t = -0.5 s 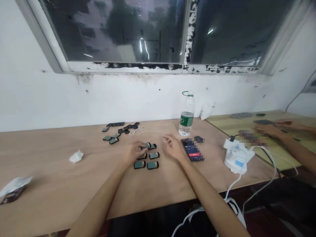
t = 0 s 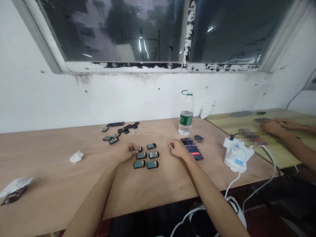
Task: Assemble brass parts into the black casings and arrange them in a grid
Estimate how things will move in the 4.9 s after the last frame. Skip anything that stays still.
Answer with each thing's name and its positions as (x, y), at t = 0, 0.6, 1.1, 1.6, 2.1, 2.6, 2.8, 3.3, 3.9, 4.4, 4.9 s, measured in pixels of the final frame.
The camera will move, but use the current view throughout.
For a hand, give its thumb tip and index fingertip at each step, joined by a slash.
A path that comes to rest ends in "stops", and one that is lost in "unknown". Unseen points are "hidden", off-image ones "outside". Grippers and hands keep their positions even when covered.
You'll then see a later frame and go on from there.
left hand: (139, 151)/(136, 151) (152, 147)/(151, 147) (155, 152)/(153, 153) (154, 151)/(152, 152) (153, 151)/(152, 144) (141, 143)/(142, 144) (142, 144)/(143, 144) (142, 149)/(142, 146) (141, 149)/(141, 145) (139, 153)/(139, 145) (135, 141)/(138, 142)
right hand: (172, 148)/(168, 147) (165, 146)/(164, 145) (157, 145)/(157, 146) (157, 151)/(155, 148) (157, 146)/(157, 146) (155, 143)/(155, 145) (156, 144)/(154, 144) (153, 147)/(150, 151) (159, 140)/(154, 139) (159, 143)/(156, 144) (166, 137)/(164, 134)

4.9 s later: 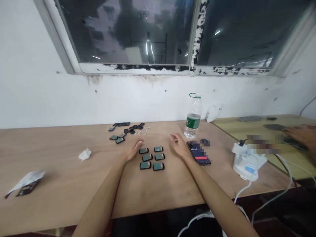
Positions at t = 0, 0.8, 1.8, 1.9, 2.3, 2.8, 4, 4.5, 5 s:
black casing with teal panel: (144, 151) (148, 147) (156, 148) (156, 149) (155, 146) (156, 147) (147, 150) hidden hidden
left hand: (142, 142)/(144, 142) (150, 149)/(147, 149) (156, 151)/(156, 151) (156, 151)/(156, 151) (155, 150)/(154, 149) (156, 151)/(155, 150) (147, 149)/(147, 145) (158, 151)/(158, 150) (159, 152)/(159, 152)
right hand: (172, 138)/(170, 136) (168, 142)/(165, 142) (158, 152)/(159, 148) (158, 152)/(160, 149) (158, 150)/(159, 147) (160, 151)/(161, 147) (164, 149)/(160, 147) stops

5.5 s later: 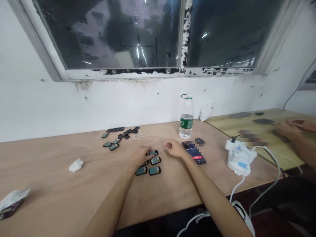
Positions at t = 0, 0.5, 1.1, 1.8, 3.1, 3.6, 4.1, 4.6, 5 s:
black casing with teal panel: (144, 162) (144, 162) (144, 162) (144, 162) (144, 162) (145, 162) (145, 162) (146, 157) (147, 156)
left hand: (153, 156)/(152, 153) (153, 154)/(152, 157) (156, 165)/(157, 162) (156, 164)/(157, 162) (147, 164)/(144, 166) (144, 165)/(142, 165) (144, 166)/(142, 165) (146, 160)/(144, 159) (146, 158)/(147, 158)
right hand: (166, 149)/(165, 148) (171, 150)/(170, 150) (167, 147)/(165, 148) (160, 158)/(159, 158) (170, 147)/(168, 149) (173, 145)/(169, 147) (163, 148)/(160, 149) (151, 160)/(150, 156) (152, 160)/(152, 154)

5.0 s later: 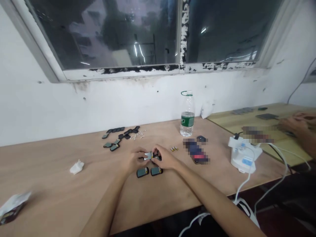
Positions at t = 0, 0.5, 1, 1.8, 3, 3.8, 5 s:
black casing with teal panel: (148, 156) (144, 156) (145, 162) (145, 162) hidden hidden hidden
black casing with teal panel: (143, 172) (143, 172) (143, 172) (144, 171) (147, 161) (142, 165) hidden
left hand: (148, 159)/(148, 159) (145, 160)/(143, 160) (146, 164)/(143, 164) (143, 174)/(141, 174) (148, 163)/(148, 161) (145, 168)/(143, 165) (158, 174)/(153, 174)
right hand: (153, 160)/(153, 154) (161, 146)/(161, 145) (170, 144)/(169, 147) (172, 137)/(169, 138) (153, 163)/(151, 159) (158, 155)/(157, 155) (173, 160)/(168, 161)

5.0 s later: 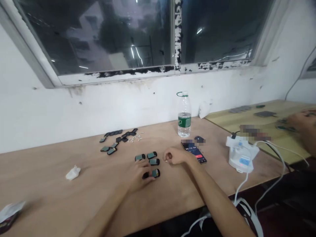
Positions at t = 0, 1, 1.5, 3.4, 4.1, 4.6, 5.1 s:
black casing with teal panel: (154, 173) (151, 165) (150, 161) (156, 174) stops
right hand: (170, 162)/(165, 163) (166, 151)/(162, 154) (155, 162)/(154, 159) (170, 140)/(167, 141) (167, 142)/(165, 143) (164, 155)/(162, 155) (164, 158)/(161, 158)

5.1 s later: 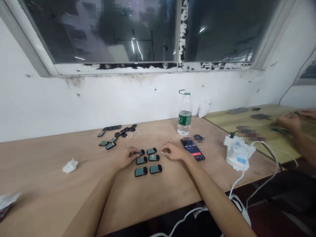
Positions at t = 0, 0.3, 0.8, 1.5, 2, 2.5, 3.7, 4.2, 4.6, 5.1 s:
black casing with teal panel: (140, 153) (139, 151) (150, 152) (148, 151) (138, 147) hidden hidden hidden hidden hidden
left hand: (140, 153)/(141, 152) (140, 153)/(139, 151) (149, 156)/(151, 154) (148, 154)/(148, 152) (140, 149)/(138, 147) unknown
right hand: (164, 154)/(161, 153) (165, 153)/(161, 154) (154, 149)/(154, 148) (153, 154)/(150, 150) (170, 143)/(166, 143) (166, 148)/(165, 148) (156, 144)/(157, 147) (157, 151)/(154, 146) (160, 148)/(158, 146) (160, 143)/(159, 142)

